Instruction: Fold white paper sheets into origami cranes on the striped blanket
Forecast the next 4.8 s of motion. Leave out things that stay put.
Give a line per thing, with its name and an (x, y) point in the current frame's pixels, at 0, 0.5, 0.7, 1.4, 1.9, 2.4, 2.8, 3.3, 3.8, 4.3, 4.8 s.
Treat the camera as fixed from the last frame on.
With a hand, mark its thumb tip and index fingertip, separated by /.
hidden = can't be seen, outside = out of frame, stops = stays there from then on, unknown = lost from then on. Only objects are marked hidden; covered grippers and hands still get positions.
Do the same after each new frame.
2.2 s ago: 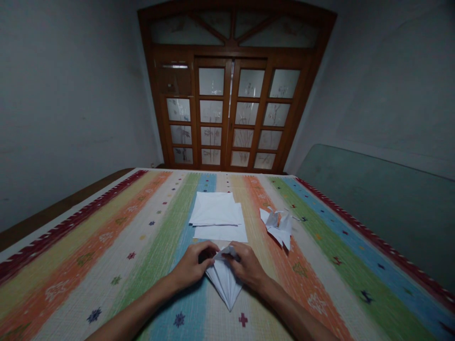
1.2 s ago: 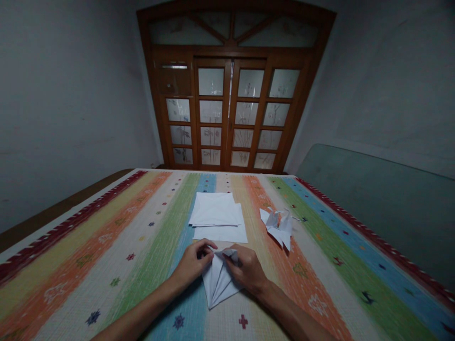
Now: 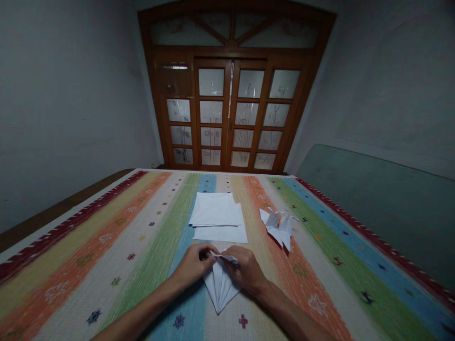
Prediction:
partly folded white origami paper: (220, 279) (221, 275) (220, 270) (220, 273) (220, 273) (220, 274) (220, 274) (219, 273) (220, 262) (212, 245) (217, 256)
left hand: (217, 259)/(219, 258) (215, 256)/(215, 260) (212, 253)/(212, 257) (210, 261)/(213, 264) (208, 270)/(216, 265) (212, 280)/(214, 279) (212, 268)/(216, 262) (210, 268)/(212, 253) (215, 254)/(212, 244) (206, 247)/(209, 247) (215, 267)/(220, 263)
right hand: (221, 259)/(219, 263) (221, 264)/(221, 252) (226, 259)/(225, 256) (232, 265)/(223, 265) (232, 272)/(220, 269) (228, 280)/(222, 274) (230, 267)/(226, 255) (229, 264)/(225, 251) (230, 248)/(230, 240) (232, 249)/(231, 238) (225, 266)/(218, 264)

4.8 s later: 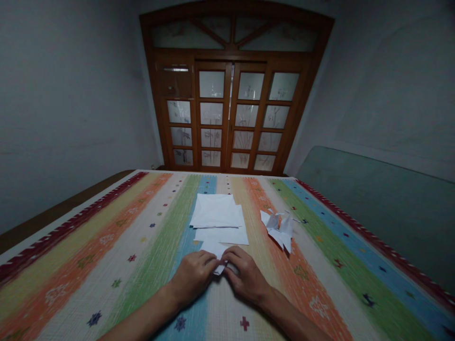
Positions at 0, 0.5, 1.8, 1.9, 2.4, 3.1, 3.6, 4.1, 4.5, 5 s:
left hand: (216, 269)/(221, 265) (218, 274)/(220, 270) (210, 257)/(213, 258) (210, 256)/(213, 257) (211, 260)/(216, 259) (211, 253)/(215, 254) (213, 253)/(216, 255) (214, 253)/(217, 254) (216, 258)/(219, 249) (213, 254)/(216, 250)
right hand: (226, 268)/(219, 266) (235, 269)/(222, 264) (225, 255)/(222, 258) (225, 255)/(221, 256) (224, 261)/(220, 257) (221, 264)/(219, 253) (218, 260)/(218, 255) (221, 256)/(220, 257) (221, 255)/(219, 256) (224, 254)/(222, 257)

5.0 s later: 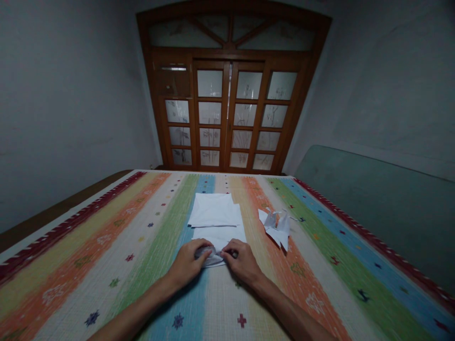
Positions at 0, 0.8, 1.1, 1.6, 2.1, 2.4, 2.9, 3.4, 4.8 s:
partly folded white origami paper: (214, 255) (214, 254) (213, 252) (214, 266) (216, 271) (217, 272) (217, 273) stops
left hand: (211, 253)/(214, 249) (207, 251)/(213, 247) (206, 250)/(211, 235) (209, 254)/(212, 257) (211, 253)/(212, 258) (213, 257)/(216, 250) (212, 255)/(215, 246) (219, 246)/(221, 248) (219, 240)/(220, 249)
right hand: (222, 253)/(221, 256) (225, 259)/(218, 254) (228, 258)/(221, 255) (229, 263)/(223, 255) (225, 259)/(223, 257) (227, 254)/(223, 256) (226, 256)/(225, 259) (225, 259)/(225, 261) (224, 253)/(223, 257)

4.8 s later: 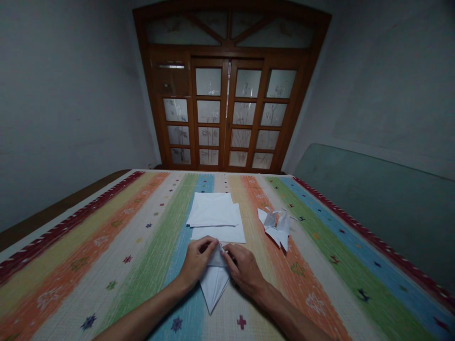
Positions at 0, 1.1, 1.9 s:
left hand: (218, 241)/(219, 249) (220, 245)/(217, 254) (213, 265)/(218, 243)
right hand: (224, 253)/(222, 257) (222, 260)/(222, 260) (225, 264)/(223, 264)

